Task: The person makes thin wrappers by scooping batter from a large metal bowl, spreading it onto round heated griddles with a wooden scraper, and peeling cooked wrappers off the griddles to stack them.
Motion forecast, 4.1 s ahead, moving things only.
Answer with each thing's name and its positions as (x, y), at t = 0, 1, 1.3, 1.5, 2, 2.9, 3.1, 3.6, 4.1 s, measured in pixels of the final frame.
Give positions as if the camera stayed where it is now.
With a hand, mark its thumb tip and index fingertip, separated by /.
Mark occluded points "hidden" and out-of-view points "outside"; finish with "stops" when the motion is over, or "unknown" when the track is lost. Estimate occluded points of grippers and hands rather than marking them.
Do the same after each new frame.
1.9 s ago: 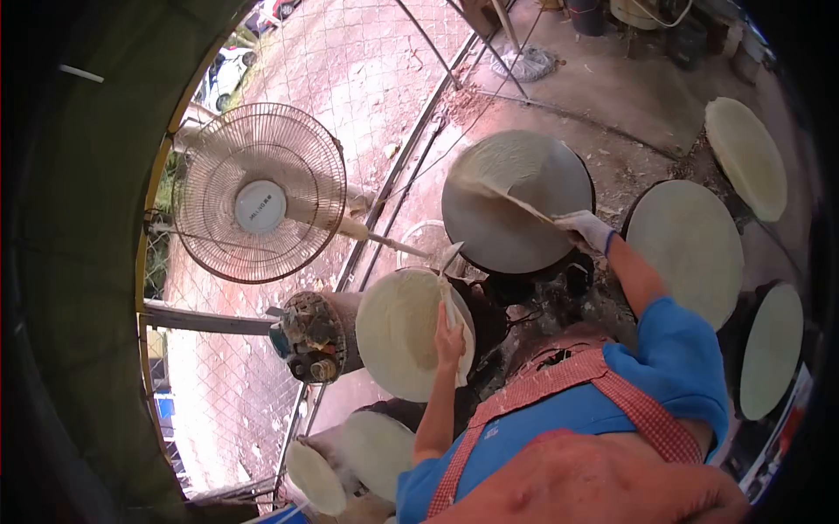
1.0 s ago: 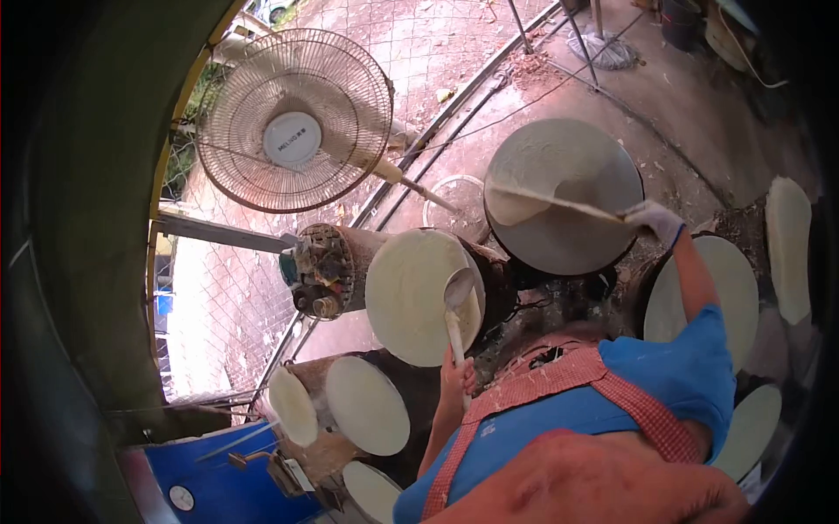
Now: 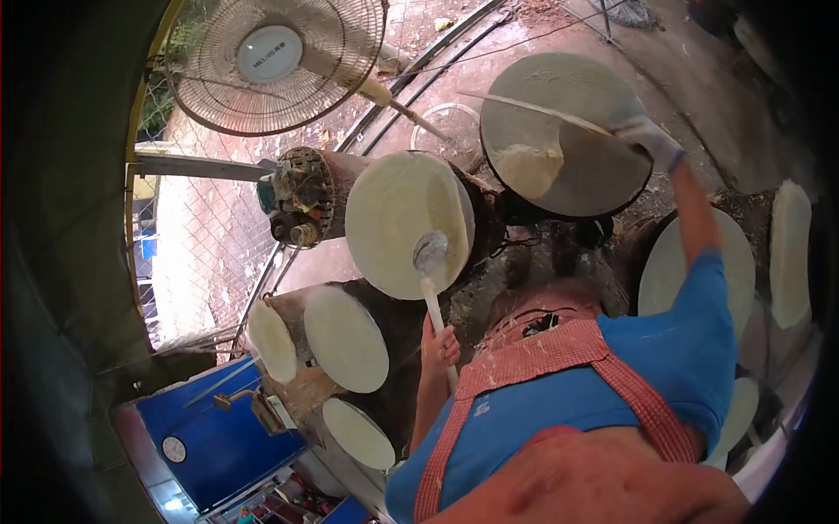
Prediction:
metal ladle with pale handle: (433, 301) (393, 345) (398, 342) (412, 336) (430, 327) (438, 311) (432, 309) (450, 261) (529, 195)
long wooden scraper: (551, 113) (587, 244) (595, 228) (541, 229) (611, 212) (619, 200) (584, 198) (601, 170) (600, 216)
left hand: (450, 330)/(432, 308) (388, 370)/(397, 347) (395, 366)/(403, 345) (409, 356)/(418, 337) (425, 355)/(438, 334) (429, 336)/(443, 319) (426, 327)/(439, 312) (443, 271)/(440, 286) (545, 205)/(532, 197)
right hand: (623, 144)/(613, 139) (580, 301)/(587, 291) (597, 278)/(601, 273) (559, 267)/(567, 258) (603, 278)/(606, 274) (628, 233)/(630, 221) (596, 247)/(593, 240) (632, 229)/(635, 219) (609, 266)/(616, 261)

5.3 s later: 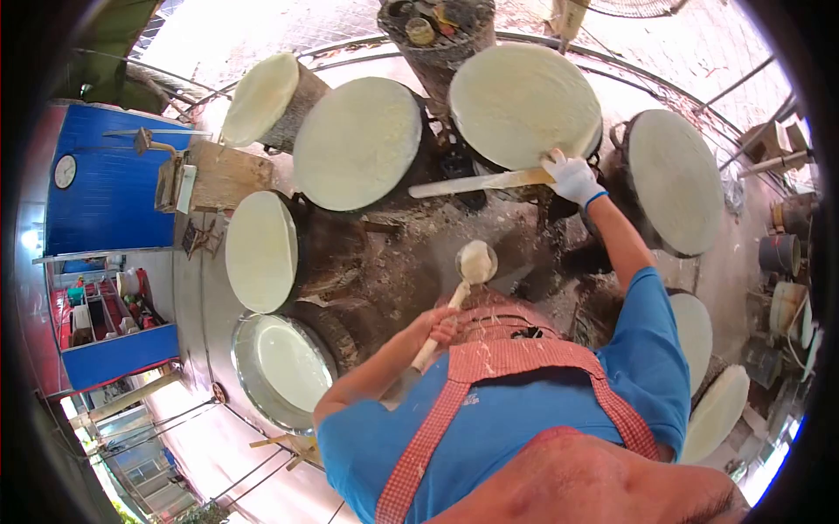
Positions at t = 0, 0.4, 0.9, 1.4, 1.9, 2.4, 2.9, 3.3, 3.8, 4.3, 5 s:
metal ladle with pale handle: (455, 301) (436, 271) (459, 249) (531, 291) (581, 333) (542, 334) (323, 418) (321, 394) (236, 438) (243, 440) (391, 301)
long wooden scraper: (485, 182) (491, 94) (677, 42) (782, 398) (682, 475) (729, 405) (333, 297) (293, 383) (260, 385) (257, 390) (479, 291)
thin round wrapper: (524, 107) (516, 80) (640, 95) (761, 354) (712, 417) (716, 411) stops
left hand: (454, 308)/(461, 314) (437, 281)/(440, 277) (454, 261)/(450, 265) (518, 291)/(509, 298) (573, 332)/(582, 338) (535, 344)/(547, 341) (341, 437)/(334, 418) (325, 393)/(329, 396) (239, 439)/(243, 437) (248, 443)/(256, 451) (385, 302)/(385, 311)
right hand: (552, 183)/(545, 161) (567, 106)/(565, 97) (703, 72)/(702, 76) (761, 405)/(758, 404) (682, 454)/(679, 451) (704, 399)/(702, 396) (393, 309)/(393, 294) (293, 365)/(293, 355) (282, 382)/(278, 369) (288, 378)/(291, 369) (541, 326)/(545, 315)

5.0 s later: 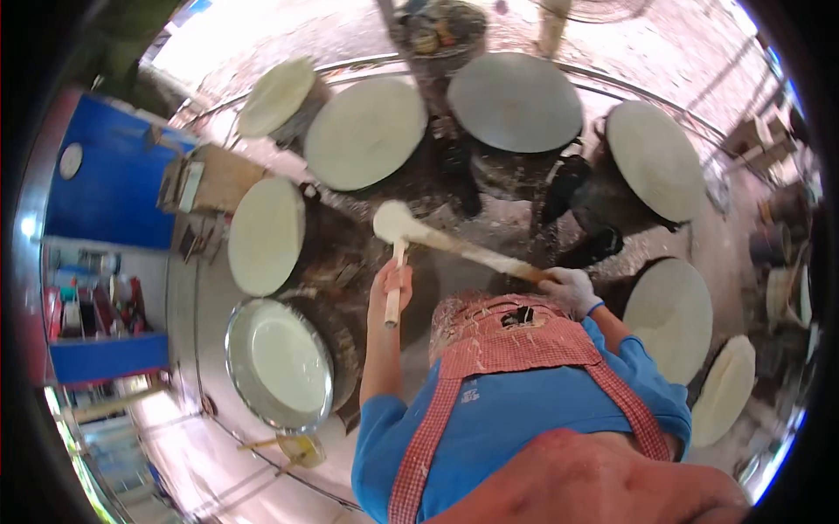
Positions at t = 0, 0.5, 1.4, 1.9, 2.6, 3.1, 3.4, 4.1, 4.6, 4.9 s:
metal ladle with pale handle: (397, 257) (511, 85) (430, 150) (429, 153) (422, 190) (415, 216) (412, 233) (387, 259) (362, 261) (361, 261)
long wooden scraper: (480, 254) (566, 111) (538, 95) (514, 88) (519, 95) (520, 104) (506, 111) (589, 167) (535, 147) (538, 152)
left hand: (391, 258)/(391, 266) (514, 98)/(501, 81) (431, 174)/(425, 154) (429, 175)/(420, 149) (437, 213)/(417, 199) (432, 233)/(416, 224) (428, 250)/(412, 243) (394, 278)/(386, 268) (353, 291)/(366, 268) (355, 297)/(367, 271)
right hand: (542, 284)/(545, 276) (590, 160)/(593, 152) (543, 135)/(543, 132) (551, 126)/(547, 125) (568, 115)/(563, 119) (571, 114)/(566, 116) (567, 118)/(563, 119) (628, 219)/(626, 215) (532, 204)/(537, 201) (540, 200)/(546, 198)

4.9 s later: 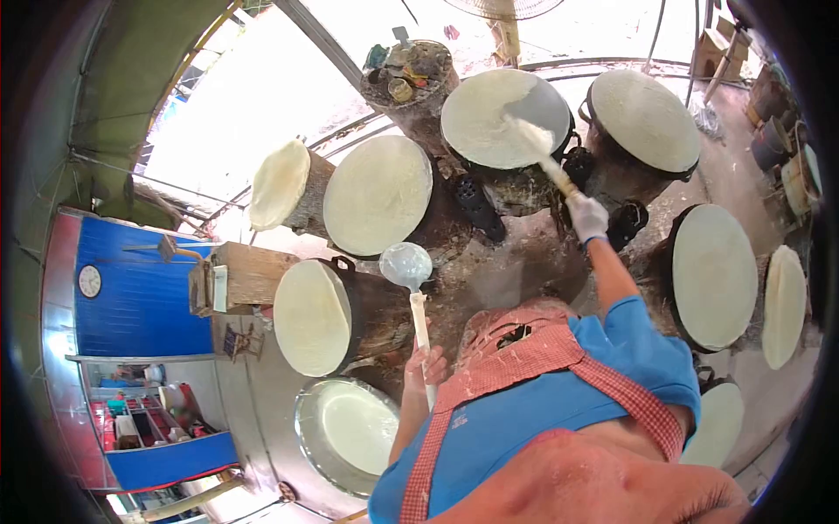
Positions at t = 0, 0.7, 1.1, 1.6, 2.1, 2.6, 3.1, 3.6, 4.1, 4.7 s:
metal ladle with pale handle: (418, 314) (455, 287) (476, 278) (466, 284) (443, 284) (459, 173) (469, 191) (438, 257) (430, 420) (384, 400)
long wooden scraper: (543, 157) (545, 155) (562, 129) (534, 125) (561, 92) (549, 128) (518, 151) (457, 193) (348, 365) (215, 290)
thin round wrapper: (312, 317) (312, 317) (312, 317) (312, 317) (312, 317) (312, 317) (312, 317) (312, 317) (309, 322) (256, 301)
left hand: (423, 350)/(427, 322) (453, 318)/(456, 319) (472, 293)/(468, 306) (458, 308)/(454, 321) (442, 295)/(438, 307) (468, 180)/(462, 190) (476, 193)/(482, 201) (439, 269)/(445, 261) (437, 420)/(441, 423) (391, 404)/(390, 397)
right hand: (561, 201)/(565, 197) (570, 188)/(570, 183) (583, 163)/(583, 159) (558, 149)/(558, 146) (576, 132)/(575, 129) (590, 158)/(591, 153) (577, 203)/(579, 190) (512, 227)/(514, 209) (355, 309)/(341, 313) (231, 274)/(228, 269)

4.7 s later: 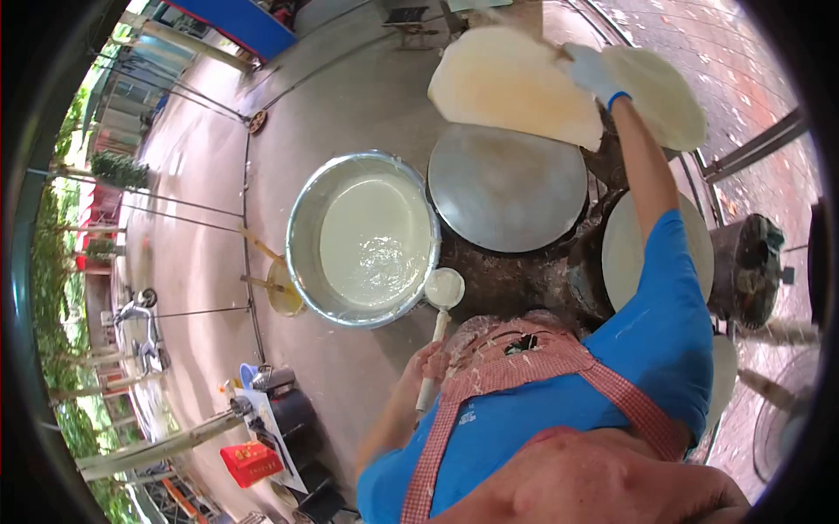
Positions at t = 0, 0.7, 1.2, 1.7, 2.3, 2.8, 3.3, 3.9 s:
metal ladle with pale handle: (438, 331) (459, 300) (443, 299) (357, 294) (271, 296) (251, 289) (355, 289) (499, 164)
long wooden scraper: (522, 33) (702, 141) (678, 86) (393, 253) (350, 270) (331, 258) (438, 306) (550, 200)
thin round wrapper: (514, 88) (652, 94) stops
left hand: (435, 345)/(443, 339) (448, 317)/(462, 309) (433, 318)/(444, 310) (360, 305)/(364, 296) (274, 300)/(276, 306) (254, 295)/(254, 304) (349, 285)/(359, 290) (501, 181)/(497, 166)
right hand: (559, 62)/(561, 53) (688, 141)/(684, 143) (675, 136)/(683, 146) (428, 244)/(438, 236) (397, 307)/(407, 295) (381, 294)/(391, 288) (467, 342)/(479, 331) (567, 278)/(577, 265)

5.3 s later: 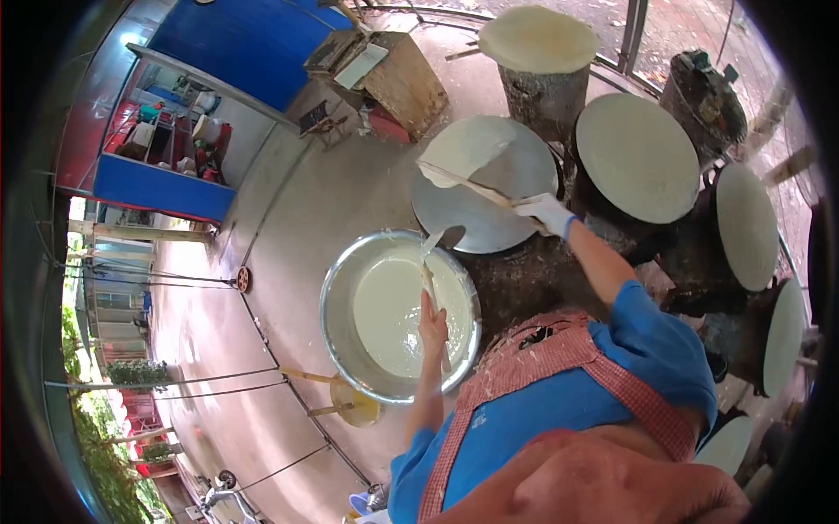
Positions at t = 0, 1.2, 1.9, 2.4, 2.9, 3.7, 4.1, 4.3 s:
metal ladle with pale handle: (431, 288) (449, 339) (457, 363) (453, 379) (445, 397) (456, 404) (467, 384) (471, 380)
long wooden scraper: (469, 185) (498, 183) (469, 200) (499, 215) (488, 260) (507, 251) (516, 244) (555, 181)
left hand: (442, 313)/(422, 292) (478, 355)/(454, 349) (486, 374)/(459, 374) (480, 393)/(456, 388) (458, 413)/(447, 397) (460, 420)/(462, 435) (474, 405)/(472, 420) (476, 401)/(479, 400)
right hand: (528, 208)/(523, 203) (539, 171)/(537, 173) (524, 170)/(526, 174) (561, 179)/(559, 179) (540, 297)/(542, 286) (553, 262)/(555, 253) (566, 264)/(569, 256) (574, 214)/(576, 210)

